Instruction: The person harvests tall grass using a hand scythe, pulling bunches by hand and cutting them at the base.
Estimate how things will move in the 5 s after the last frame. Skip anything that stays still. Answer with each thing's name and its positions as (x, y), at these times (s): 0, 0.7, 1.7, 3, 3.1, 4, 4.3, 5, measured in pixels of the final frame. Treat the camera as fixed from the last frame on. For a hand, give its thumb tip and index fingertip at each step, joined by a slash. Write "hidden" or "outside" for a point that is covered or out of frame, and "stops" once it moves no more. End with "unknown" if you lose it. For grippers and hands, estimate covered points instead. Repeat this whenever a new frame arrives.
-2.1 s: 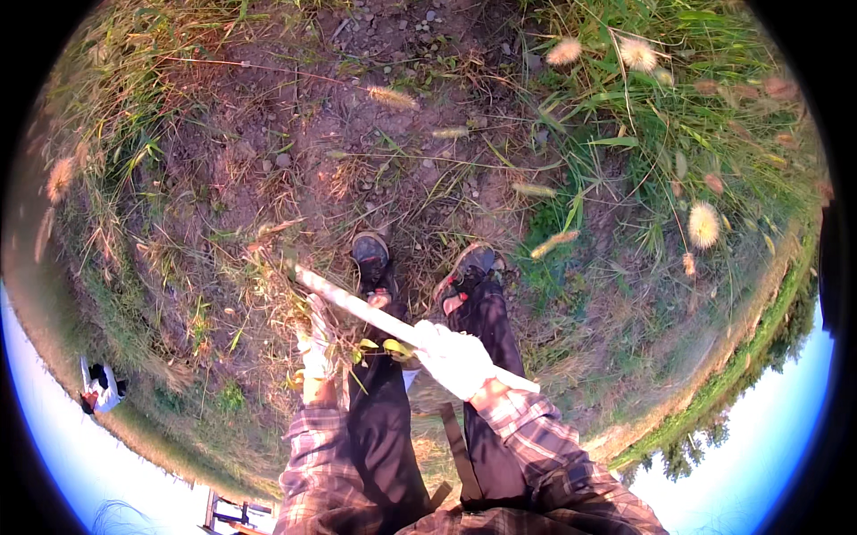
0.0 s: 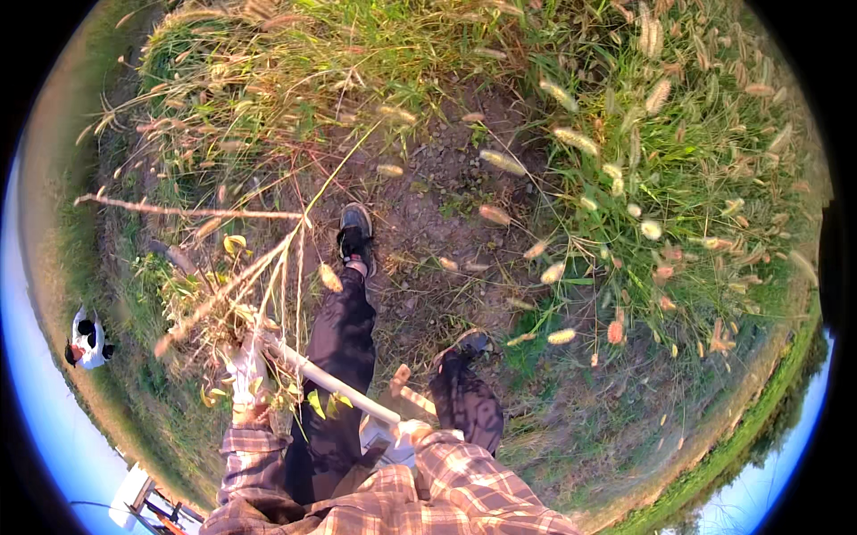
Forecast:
long-handled sickle: (274, 348) (307, 172) (280, 196) (569, 199) (541, 197) (529, 151) (494, 130) (557, 185)
bunch of cut grass: (234, 321) (315, 187) (262, 188) (169, 292) (154, 286) (370, 84) (378, 104) (435, 95)
small strap-on stool: (398, 425) (402, 343) (423, 283) (423, 283) (423, 283) hidden hidden hidden
left hand: (250, 334)/(255, 328) (320, 198)/(311, 191) (280, 182)/(273, 178) (182, 293)/(175, 273) (160, 288)/(151, 267) (400, 103)/(395, 96) (401, 122)/(397, 120) (469, 113)/(475, 106)
right hand: (386, 434)/(393, 430) (401, 358)/(402, 340) (418, 217)/(422, 206) (553, 259)/(560, 258) (535, 251)/(543, 252) (528, 202)/(527, 206) (496, 168)/(497, 175) (544, 229)/(547, 233)

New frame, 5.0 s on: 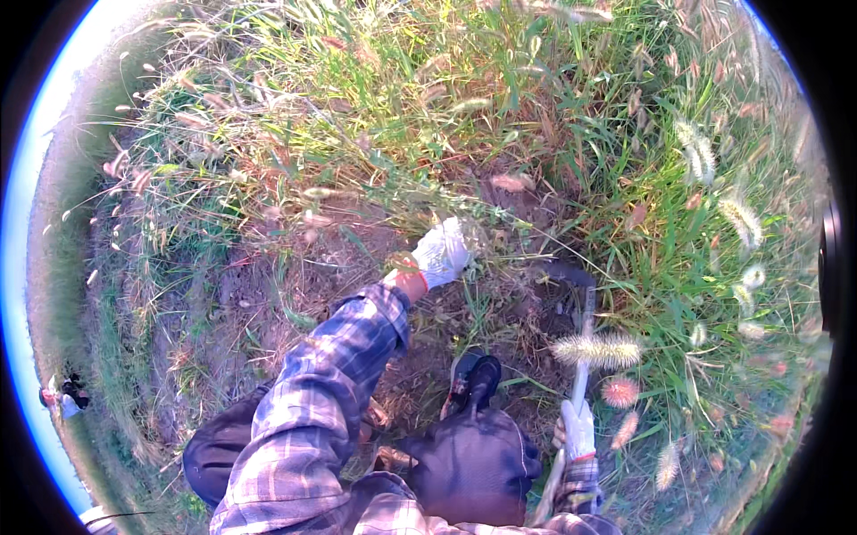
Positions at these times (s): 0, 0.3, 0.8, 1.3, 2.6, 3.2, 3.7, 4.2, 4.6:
long-handled sickle: (585, 341) (568, 285) (494, 253) (542, 321) (517, 252) (528, 240) (496, 198) (495, 209) (496, 229)
bunch of cut grass: (422, 221) (392, 161) (376, 164) (302, 271) (409, 142) (317, 234) (361, 150) (366, 166) (357, 171)
left hand: (467, 246)/(476, 235) (438, 187)/(432, 174) (425, 198)/(423, 196) (355, 305)/(351, 293) (456, 165)/(448, 166) (374, 249)/(365, 240) (410, 175)/(419, 155) (407, 163)/(398, 161) (408, 178)/(403, 179)
right hand: (564, 403)/(568, 407) (547, 342)/(549, 348) (495, 289)/(503, 300) (540, 385)/(552, 384) (503, 289)/(509, 295) (509, 290)/(515, 298) (475, 249)/(487, 251) (486, 259)/(495, 266) (491, 281)/(502, 289)

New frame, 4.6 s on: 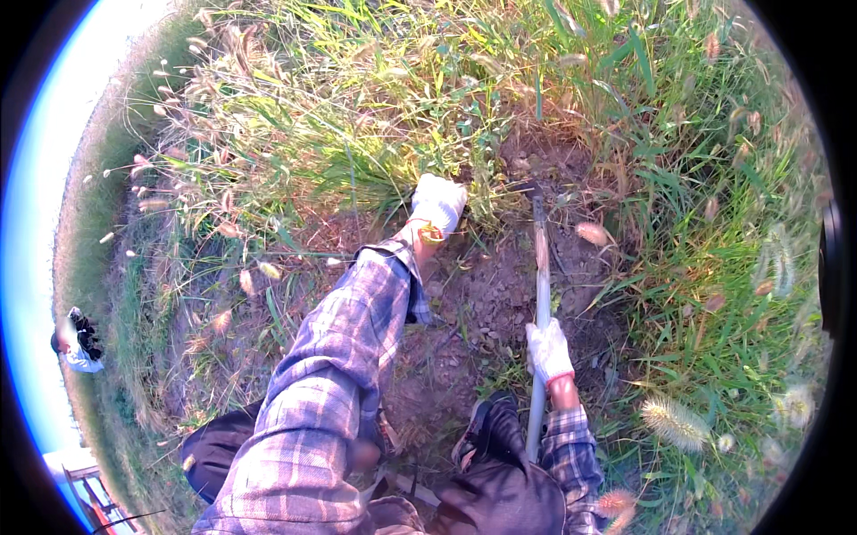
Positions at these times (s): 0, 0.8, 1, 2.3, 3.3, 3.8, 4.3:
long-handled sickle: (542, 267) (561, 216) (565, 211) (562, 291) (468, 199) (468, 226) (478, 236)
bunch of cut grass: (402, 185) (326, 233) (329, 238) (316, 241) (338, 181) (340, 177) (336, 197)
left hand: (456, 200)/(450, 199) (380, 245)/(382, 227) (391, 264)/(382, 235) (370, 259)/(375, 250) (390, 198)/(386, 191) (388, 195)/(387, 187) (382, 207)/(384, 182)
right hand: (528, 323)/(537, 332) (532, 259)/(538, 266) (531, 248)/(539, 254) (541, 354)/(551, 358) (460, 239)/(473, 242) (471, 274)/(484, 275) (484, 317)/(497, 319)

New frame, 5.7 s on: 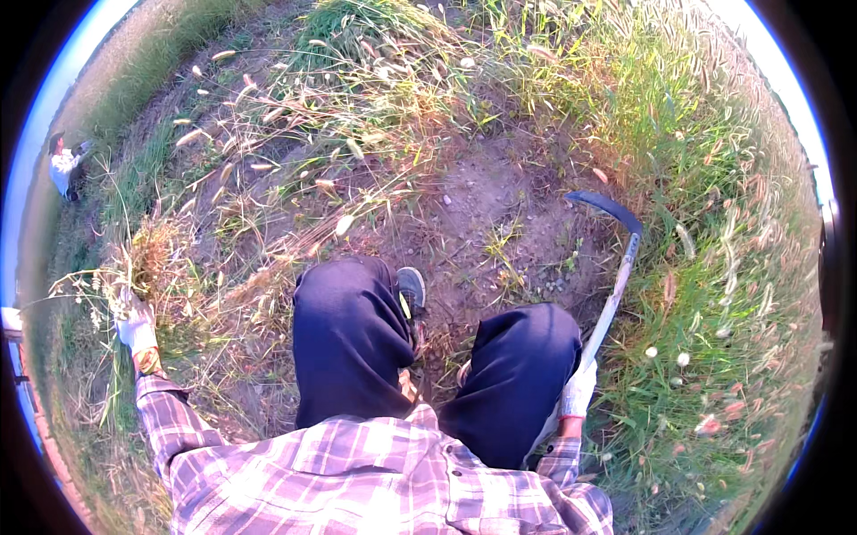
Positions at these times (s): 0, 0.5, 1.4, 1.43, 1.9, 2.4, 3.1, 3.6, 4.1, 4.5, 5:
long-handled sickle: (616, 294) (554, 217) (484, 208) (483, 206) (532, 282) (486, 208) (487, 238) (582, 226) (457, 163) (470, 163) (560, 237)
bunch of cut grass: (145, 281) (360, 229) (387, 140) (383, 143) (394, 232) (354, 214) (351, 211) (383, 205) (370, 148) (368, 159) (400, 242)
left hand: (145, 298)/(133, 291) (400, 248)/(405, 240) (427, 162)/(427, 159) (424, 162)/(423, 161) (444, 251)/(441, 244) (409, 220)/(418, 201) (401, 214)/(399, 201) (430, 219)/(428, 199) (430, 148)/(438, 130) (413, 159)/(411, 158) (431, 260)/(436, 251)
right hand: (580, 353)/(581, 356) (538, 255)/(541, 266) (490, 243)/(497, 248) (486, 239)/(492, 245) (549, 356)/(555, 352) (498, 267)/(507, 267) (504, 294)/(514, 292) (571, 296)/(580, 297) (484, 201)/(492, 197) (490, 209)/(496, 205) (549, 304)/(560, 304)

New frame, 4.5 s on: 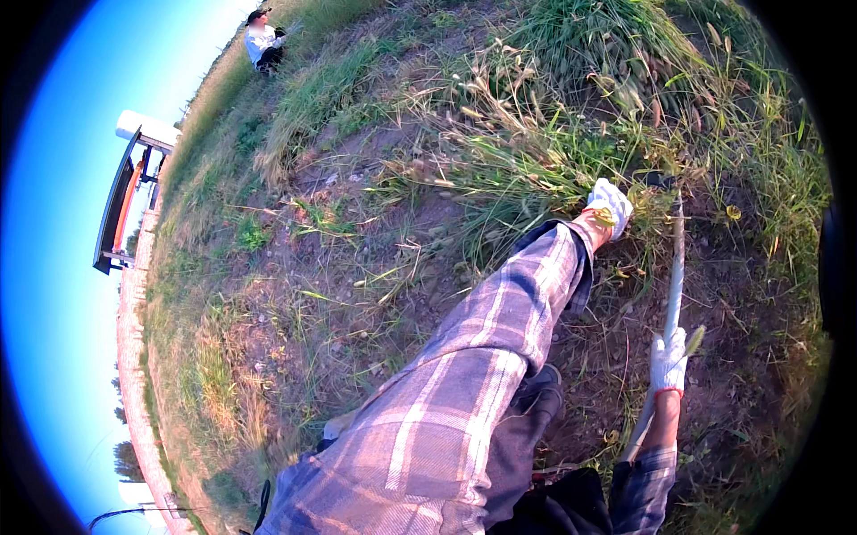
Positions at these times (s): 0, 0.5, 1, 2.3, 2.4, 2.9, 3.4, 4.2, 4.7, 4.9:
long-handled sickle: (676, 267) (696, 423) (748, 304) (697, 345) (688, 335) (625, 472) (636, 404) outside outside outside
bunch of cut grass: (569, 187) (548, 319) (583, 250) (558, 255) (558, 265) (540, 290) (494, 233) (371, 86) (391, 216) (375, 217)
left hand: (619, 219)/(618, 215) (563, 363)/(576, 353) (624, 280)/(631, 271) (556, 270)/(574, 247) (549, 277)/(569, 252) (529, 304)/(555, 283) (460, 248)/(465, 221) (376, 126)/(369, 109) (458, 283)/(457, 259) (453, 319)/(458, 297)
right hand: (662, 339)/(670, 338) (626, 483)/(634, 488) (715, 342)/(718, 353) (637, 408)/(642, 414) (633, 404)/(635, 411) outside (573, 474)/(587, 471) outside outside outside

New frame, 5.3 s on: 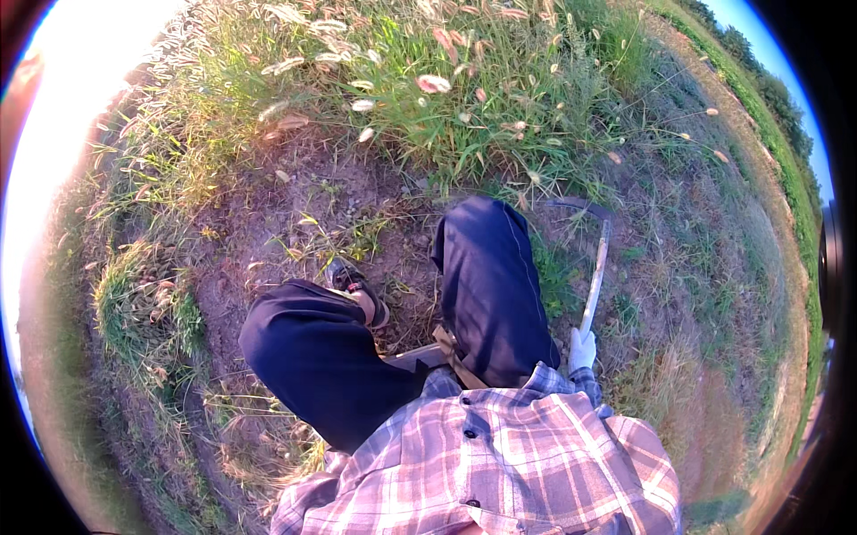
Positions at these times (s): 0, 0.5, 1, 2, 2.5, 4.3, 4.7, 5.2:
long-handled sickle: (599, 267) (585, 232) (582, 236) (551, 239) (572, 233) (515, 204) (491, 172) (472, 189)
bunch of cut grass: (274, 461) (187, 400) (121, 418) (328, 464) (164, 377) (367, 198) (373, 174) (370, 156)
left hand: (335, 409)/(316, 407) (203, 414)/(204, 421) (134, 423)/(137, 447) (346, 425)/(331, 422) (186, 388)/(173, 408) (410, 207)/(409, 205) (409, 183)/(407, 177) (407, 159)/(403, 158)
right hand: (577, 329)/(580, 337) (564, 310)/(572, 309) (575, 298)/(588, 294) (540, 293)/(545, 297) (563, 279)/(565, 286) (537, 261)/(546, 260) (489, 199)/(493, 207) (477, 205)/(482, 214)

